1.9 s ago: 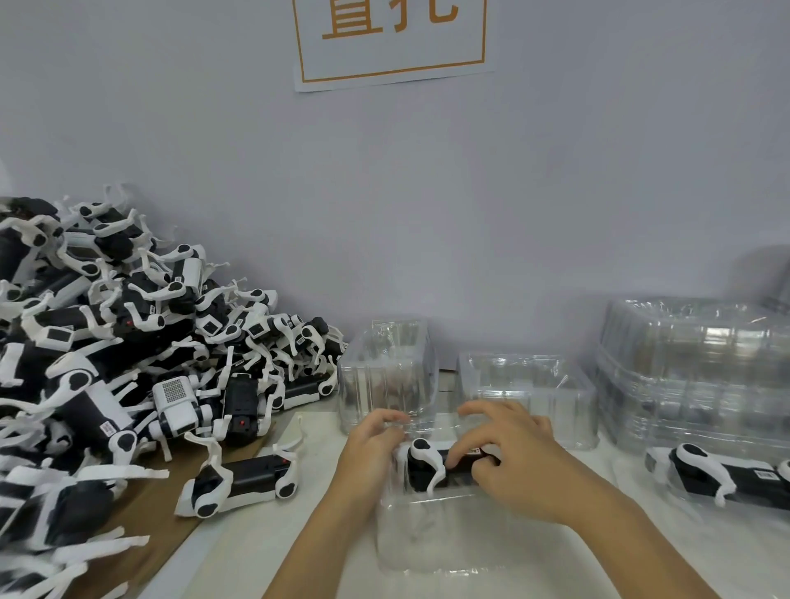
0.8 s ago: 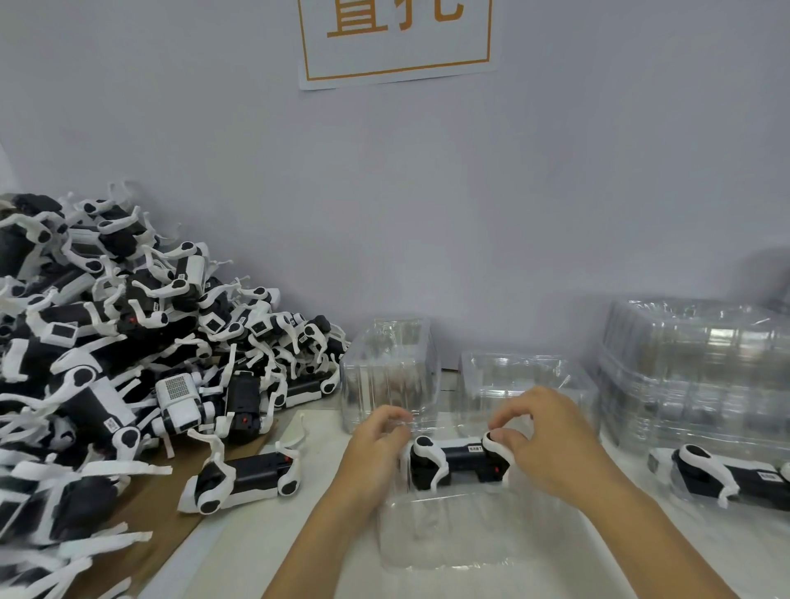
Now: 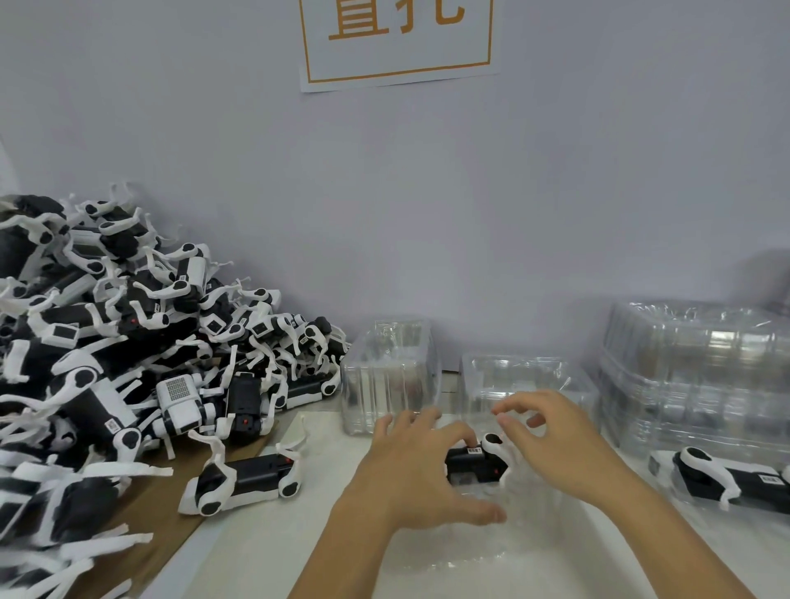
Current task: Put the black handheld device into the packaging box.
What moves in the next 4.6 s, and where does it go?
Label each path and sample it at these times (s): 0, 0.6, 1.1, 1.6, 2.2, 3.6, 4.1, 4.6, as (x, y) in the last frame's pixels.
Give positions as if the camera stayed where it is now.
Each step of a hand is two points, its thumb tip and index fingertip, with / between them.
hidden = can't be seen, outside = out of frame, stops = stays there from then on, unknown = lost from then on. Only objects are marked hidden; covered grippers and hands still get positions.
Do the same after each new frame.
black and white robot dog toy: (462, 464) (437, 386) (391, 342) (398, 339) (428, 357) (450, 378) (483, 389) (476, 376)
clear plastic packaging tray: (457, 499) (441, 398) (380, 350) (387, 349) (419, 362) (457, 389) (500, 395) (479, 390)
left hand: (504, 517)/(476, 441) (450, 386)/(440, 361) (323, 331)/(381, 341) (325, 337)/(383, 338) (373, 330)/(413, 342) (488, 409)/(447, 344) (527, 473)/(472, 339) (416, 361)/(429, 380)
right hand: (496, 414)/(488, 413) (560, 344)/(545, 332) (420, 392)/(421, 368) (419, 393)/(423, 374) (470, 348)/(454, 320) (548, 313)/(540, 329) (507, 352)/(541, 316) (520, 335)/(545, 311)

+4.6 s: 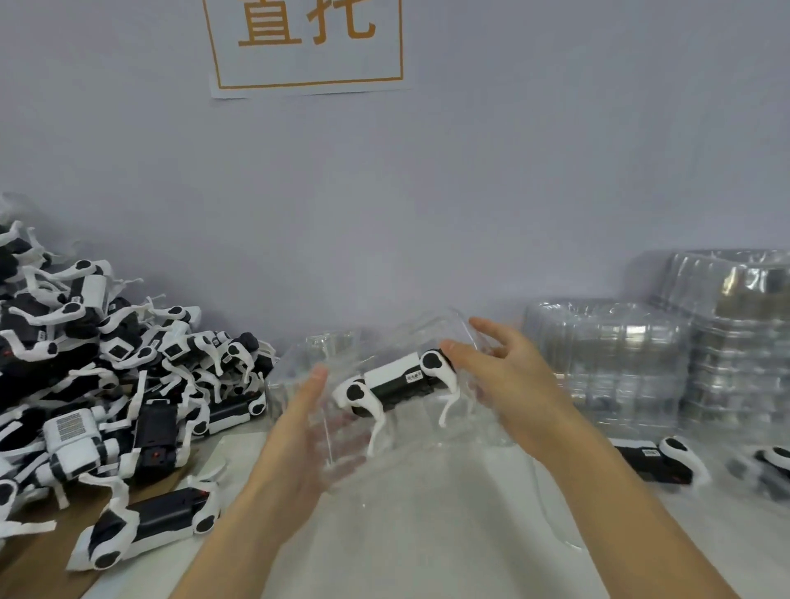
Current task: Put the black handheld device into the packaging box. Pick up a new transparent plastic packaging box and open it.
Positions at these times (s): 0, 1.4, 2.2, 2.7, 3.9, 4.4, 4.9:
black and white robot dog toy: (397, 384) (459, 469) (504, 455) (476, 394) (675, 393) (694, 384) (694, 384)
clear plastic packaging tray: (401, 398) (455, 497) (500, 487) (471, 417) (686, 424) (696, 412) (696, 412)
short stack of clear plastic trays: (461, 396) (461, 396) (461, 396) (461, 396) (461, 396) (461, 396) (454, 366)
left hand: (336, 374)/(357, 391) (365, 429)/(354, 472) (418, 446)/(416, 439) (367, 406)/(378, 400) (552, 396)/(552, 386) (443, 443)/(433, 378) (433, 378)/(422, 393)
right hand: (435, 342)/(461, 316) (480, 406)/(480, 396) (472, 404)/(478, 396) (475, 354)/(485, 367) (702, 352)/(695, 322) (458, 376)/(436, 366) (490, 344)/(484, 320)

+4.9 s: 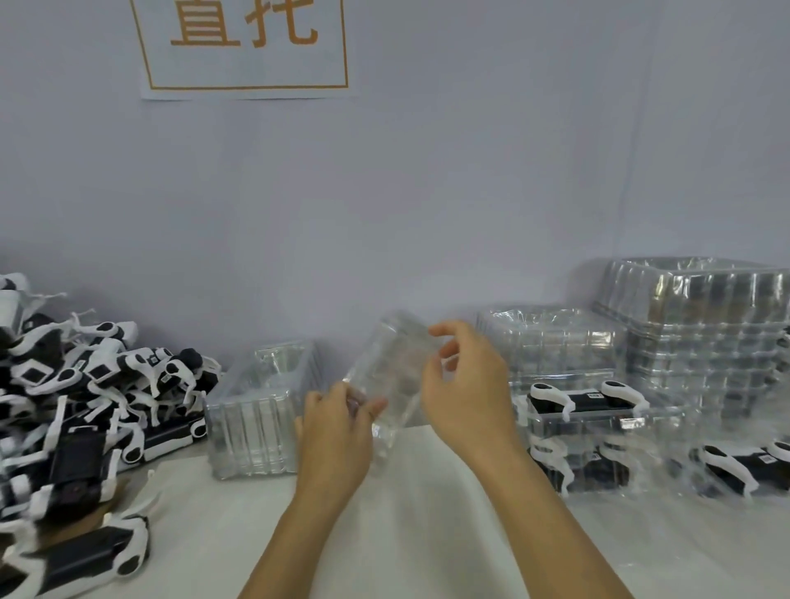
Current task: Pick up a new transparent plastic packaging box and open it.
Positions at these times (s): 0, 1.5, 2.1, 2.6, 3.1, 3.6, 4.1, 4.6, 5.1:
short stack of clear plastic trays: (393, 380) (389, 356) (398, 355) (333, 345) (372, 374) (401, 429) (386, 418) stops
clear plastic packaging tray: hidden hidden hidden (464, 338) (495, 293) (472, 289) (464, 295) (421, 269) (363, 320)
left hand: (378, 391)/(366, 408) (381, 356)/(368, 339) (419, 400)/(386, 322) (358, 374)/(314, 315) (405, 418)/(354, 341) (360, 445)/(357, 406) (416, 457)/(418, 423) (313, 311)/(352, 327) (292, 368)/(279, 327)
right hand: (431, 356)/(425, 331) (400, 381)/(393, 370) (411, 386)/(387, 370) (483, 326)/(473, 317) (533, 303)/(529, 290) (526, 302)/(524, 289) (514, 306)/(511, 293) (466, 326)/(466, 318) (413, 372)/(394, 341)

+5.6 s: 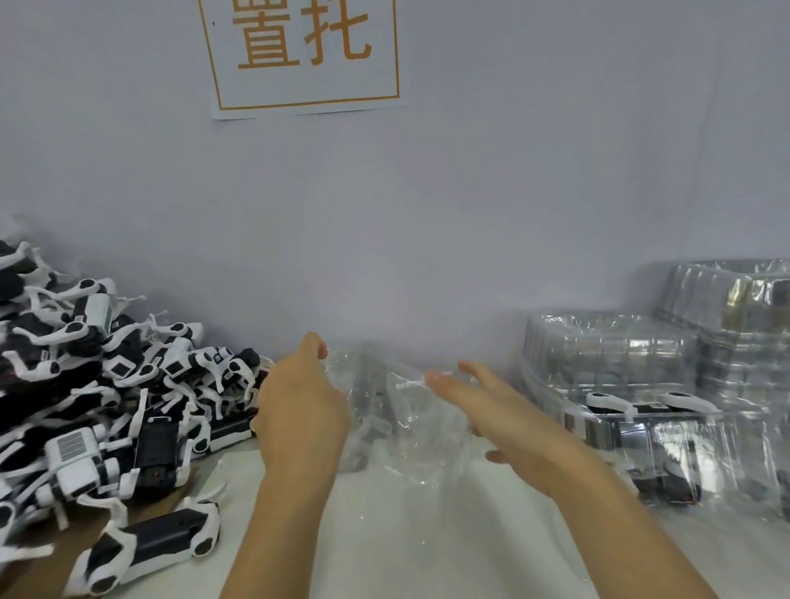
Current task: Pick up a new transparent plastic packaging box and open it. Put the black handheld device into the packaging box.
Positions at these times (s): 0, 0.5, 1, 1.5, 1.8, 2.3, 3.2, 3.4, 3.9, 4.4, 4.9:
clear plastic packaging tray: (395, 426) (395, 440) (414, 534) (414, 534) (414, 534) (414, 534) (414, 534) (414, 534) (414, 534) (411, 532) (417, 528)
black and white robot dog toy: (151, 541) (151, 541) (159, 544) (236, 429) (301, 366) (426, 352) (418, 358) (417, 363) (376, 385) (404, 429) (397, 476)
left hand: (302, 395)/(321, 352) (287, 375)/(271, 403) (231, 478)/(226, 472) (196, 365)/(215, 361) (240, 335)/(259, 318) (457, 340)/(457, 292) (363, 340)/(379, 342) (363, 332)/(377, 337) (338, 354)/(353, 352) (350, 453)/(364, 442) (352, 448)/(368, 454)
right hand: (422, 369)/(445, 353) (461, 429)/(455, 412) (450, 466)/(446, 425) (435, 422)/(428, 386) (409, 387)/(391, 384) (452, 330)/(415, 339) (447, 344)/(421, 357) (448, 355)/(428, 356) (388, 405)/(387, 373) (415, 439)/(429, 432) (409, 487)/(413, 468)

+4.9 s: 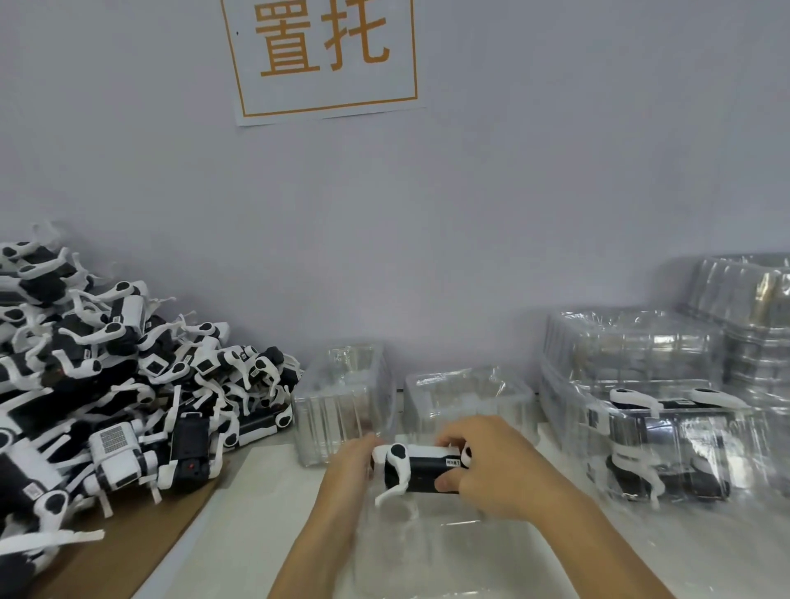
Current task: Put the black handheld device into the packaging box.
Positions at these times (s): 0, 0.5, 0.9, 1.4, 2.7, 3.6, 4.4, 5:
black and white robot dog toy: (426, 468) (429, 468) (428, 469) (429, 472) (427, 481) (427, 483) (444, 479) (441, 474)
left hand: (377, 442)/(392, 449) (384, 435)/(390, 451) (381, 432)/(389, 451) (382, 441)/(389, 448) (375, 473)/(389, 445) (385, 467)/(392, 447) (410, 446)/(394, 435) (410, 444)/(392, 433)
right hand: (434, 480)/(438, 462) (436, 476)/(436, 460) (434, 475)/(438, 459) (435, 475)/(439, 450) (427, 481)/(422, 445) (392, 485)/(394, 491) (470, 461)/(468, 437) (479, 449)/(464, 445)

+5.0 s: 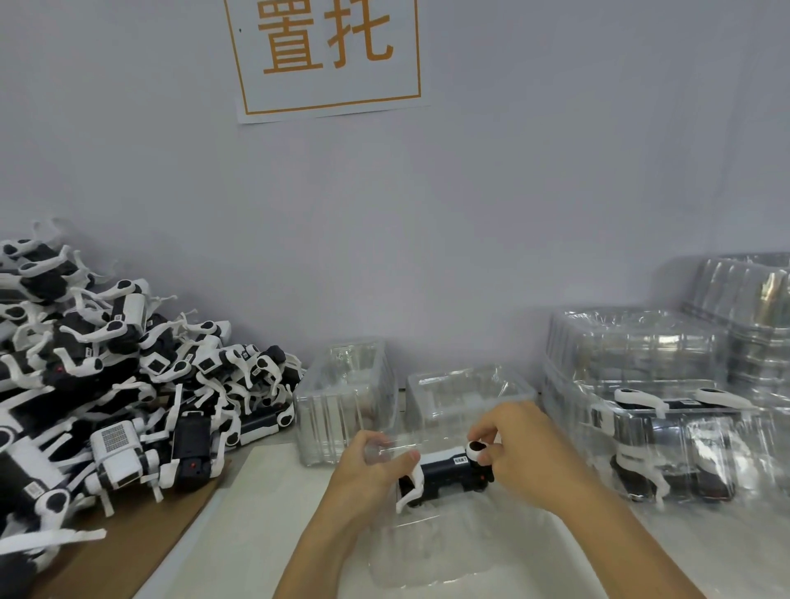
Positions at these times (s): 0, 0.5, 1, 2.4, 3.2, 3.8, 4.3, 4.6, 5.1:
clear plastic packaging tray: (449, 506) (452, 504) (452, 505) (448, 511) (446, 511) (443, 509) (446, 512) (447, 510) (439, 423)
black and white robot dog toy: (444, 474) (446, 474) (442, 478) (443, 480) (436, 479) (438, 476) (442, 478) (442, 478) (428, 412)
left hand: (413, 443)/(395, 433) (413, 439)/(392, 432) (395, 428)/(393, 437) (428, 447)/(433, 449) (389, 451)/(420, 446) (420, 445)/(429, 441) (485, 531)/(457, 453) (481, 523)/(454, 449) (464, 445)/(437, 389)
right hand: (482, 449)/(468, 445) (486, 460)/(475, 456) (417, 451)/(408, 436) (469, 451)/(449, 469) (452, 460)/(408, 482) (468, 443)/(442, 462) (490, 441)/(450, 442) (489, 435)/(452, 437) (529, 363)/(504, 355)

